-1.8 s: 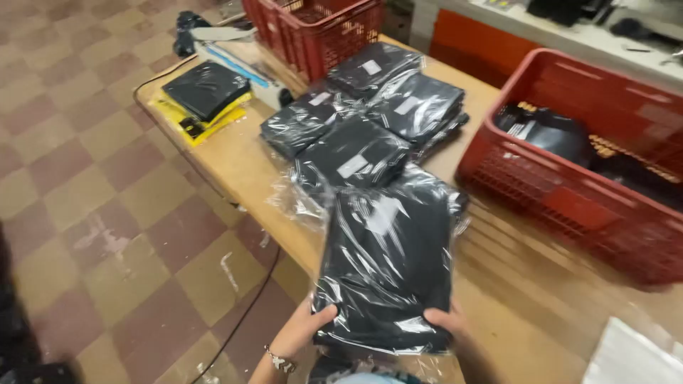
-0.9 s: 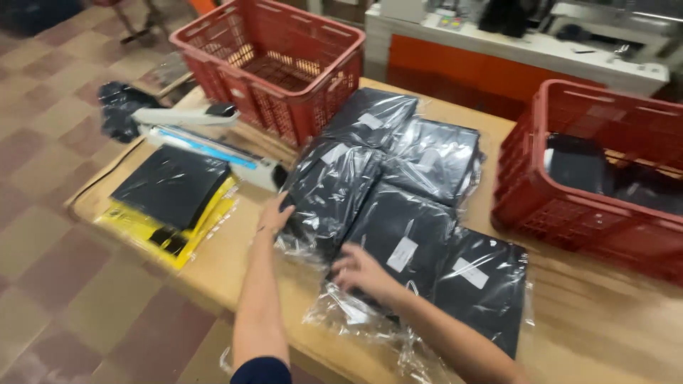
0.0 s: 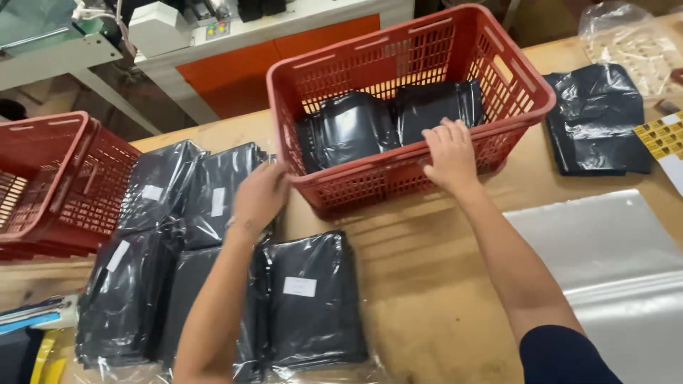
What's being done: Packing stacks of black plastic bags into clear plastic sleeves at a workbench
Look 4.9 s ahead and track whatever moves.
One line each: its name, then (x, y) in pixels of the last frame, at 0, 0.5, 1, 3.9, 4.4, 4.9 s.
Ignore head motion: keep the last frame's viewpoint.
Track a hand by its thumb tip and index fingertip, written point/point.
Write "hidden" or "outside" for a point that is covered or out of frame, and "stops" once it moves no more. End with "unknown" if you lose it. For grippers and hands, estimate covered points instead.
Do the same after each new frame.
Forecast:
red plastic crate: (406, 112) (399, 108) (401, 106) (363, 152) stops
thin stack of black bags: (350, 130) (355, 133) (374, 107) hidden (429, 294) (476, 298)
thick stack of black bags: (438, 109) (438, 109) (438, 109) (441, 125) (471, 84) (511, 91)
left hand: (289, 181)/(289, 171) (341, 157)/(323, 162) (360, 107)/(350, 109) (428, 109)/(404, 108) (460, 66)/(446, 45) (418, 2)/outside
right hand: (428, 165)/(425, 132) (418, 167)/(428, 144) (413, 161)/(429, 134) unknown

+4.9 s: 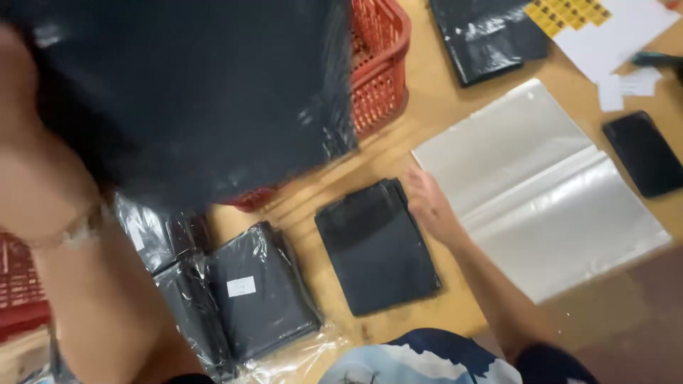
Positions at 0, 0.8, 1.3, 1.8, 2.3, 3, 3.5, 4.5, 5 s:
thick stack of black bags: (197, 91) (371, 232) (370, 230) (372, 229) (378, 232) (382, 230) (374, 232) (366, 227) (363, 219)
left hand: (11, 35)/outside (339, 251)/(314, 242) (364, 290)/(340, 278) (352, 284)/(348, 290) (345, 290)/(340, 296) (340, 262)/(338, 266) (340, 274)/(327, 276) (334, 249)/(320, 245) (337, 254)/(325, 258)
right hand: (414, 206)/(412, 169) (422, 264)/(437, 242) (419, 264)/(435, 254) (430, 252)/(448, 262) (422, 264)/(437, 263) (419, 260)/(427, 246) (412, 257)/(431, 241) (389, 240)/(400, 221) (389, 227)/(412, 218)

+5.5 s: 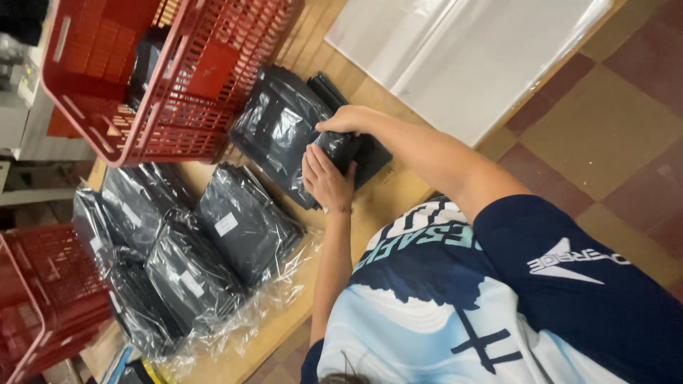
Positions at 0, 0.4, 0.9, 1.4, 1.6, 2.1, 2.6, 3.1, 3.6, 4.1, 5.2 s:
thin stack of black bags: (365, 155) (344, 160) (304, 67) (97, 86) hidden hidden hidden hidden (158, 70) stops
thick stack of black bags: (286, 133) (279, 126) (291, 148) (307, 136) (308, 135) (317, 138) (320, 140) (316, 141) (329, 148) stops
clear plastic sleeve: hidden hidden hidden hidden hidden hidden hidden hidden (443, 24) (437, 31) (438, 8)
left hand: (353, 166)/(314, 147) (315, 161)/(290, 149) (314, 182)/(311, 165) (365, 164)/(347, 148) (355, 195)/(337, 182) (365, 170)/(353, 154) (371, 176)/(353, 160) (365, 191)/(354, 156) (366, 182)/(371, 165) (475, 129)/(468, 110) (426, 92)/(411, 94)
right hand: (310, 132)/(339, 125) (324, 143)/(344, 127) (291, 30)/(303, 22) (228, 86)/(239, 70) (336, 133)/(347, 116) (369, 128)/(379, 129) (380, 129)/(381, 133) (378, 129)/(385, 134) (411, 53)/(411, 54) outside outside

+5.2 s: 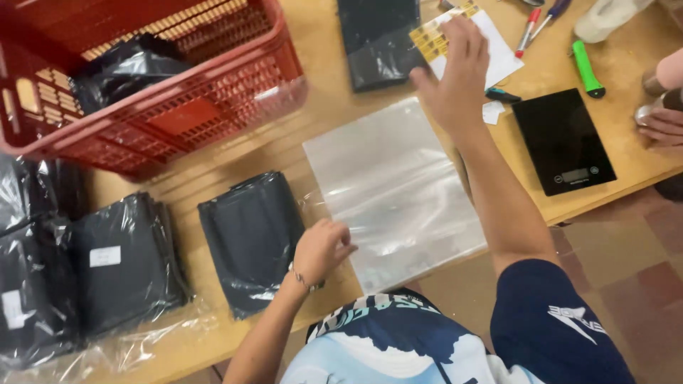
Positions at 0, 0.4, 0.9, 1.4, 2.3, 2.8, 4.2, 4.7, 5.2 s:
thick stack of black bags: (254, 243) (254, 243) (254, 243) (254, 243) (254, 243) (254, 243) (278, 257) stops
clear plastic sleeve: (390, 194) (371, 209) (273, 255) (258, 246) (253, 241) (264, 237) (258, 180) (246, 175) (247, 176)
left hand: (356, 249)/(344, 245) (313, 230)/(300, 230) (227, 271)/(221, 274) (199, 284)/(194, 290) (172, 282)/(186, 292) (221, 305)/(211, 317) (232, 225)/(238, 224) (204, 220)/(213, 235) (215, 225)/(204, 235)
right hand: (417, 69)/(442, 30) (335, 215)/(342, 214) (309, 260)/(318, 260) (317, 239)/(323, 244) (288, 288)/(290, 260) (312, 224)/(329, 221) (294, 200)/(298, 206) (294, 188)/(302, 192) (291, 187)/(299, 195)

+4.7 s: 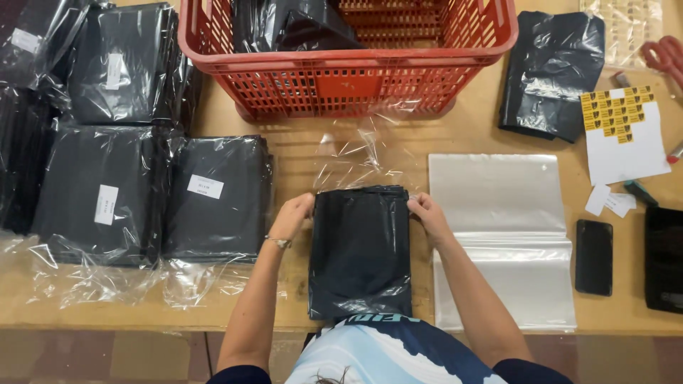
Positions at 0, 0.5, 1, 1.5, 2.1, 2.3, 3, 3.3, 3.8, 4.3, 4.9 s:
thick stack of black bags: (361, 253) (361, 253) (361, 253) (361, 253) (357, 265) (358, 252) (364, 194) (358, 205) stops
clear plastic sleeve: (361, 165) (362, 167) (360, 182) (359, 196) (356, 234) (355, 242) (364, 206) (366, 219) stops
left hand: (315, 196)/(313, 212) (320, 204)/(307, 209) (307, 225)/(304, 229) (298, 246)/(304, 233) (293, 291)/(295, 279) (255, 259)/(265, 259) (304, 277)/(304, 271) unknown
right hand: (407, 200)/(414, 206) (407, 198)/(413, 210) (409, 212)/(410, 213) (410, 229)/(408, 224) (412, 273)/(423, 280) (468, 230)/(473, 249) (456, 220)/(451, 222) (568, 201)/(580, 206) (579, 203)/(609, 205) (603, 214)/(603, 212) (613, 212)/(627, 211)

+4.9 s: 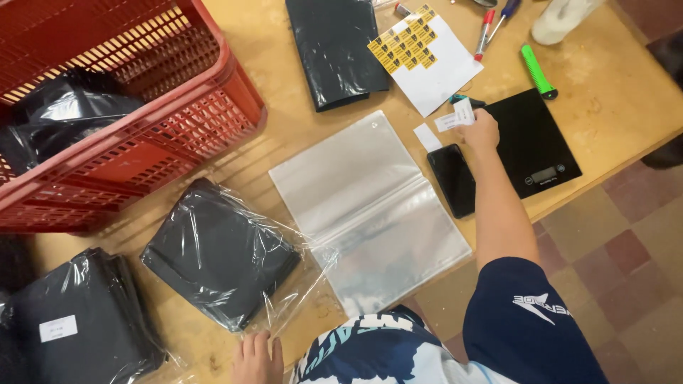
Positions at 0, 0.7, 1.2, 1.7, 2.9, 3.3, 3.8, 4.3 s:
red plastic crate: (117, 112) (117, 112) (117, 112) (117, 112) (117, 112) (117, 112) (117, 112) (100, 77)
thin stack of black bags: (69, 115) (69, 115) (69, 115) (69, 115) (69, 115) (69, 115) (69, 115) (97, 114)
thick stack of black bags: (220, 254) (220, 254) (220, 254) (227, 258) outside outside outside outside
clear plastic sleeve: (235, 261) (235, 261) (237, 262) (242, 265) outside outside outside outside
small white paper label: (464, 111) (327, 262) (310, 339) (218, 230) outside outside outside hidden
left hand: (273, 336)/(267, 332) (320, 262)/(320, 262) (277, 317)/(276, 315) (294, 351)/(288, 348) outside outside outside/(6, 376) (101, 135)/(96, 112)
right hand: (458, 129)/(468, 122) (342, 255)/(344, 248) (323, 327)/(307, 317) (329, 325)/(330, 320) (1, 369)/(12, 360) outside (17, 225)/(11, 208) (139, 163)/(114, 121)

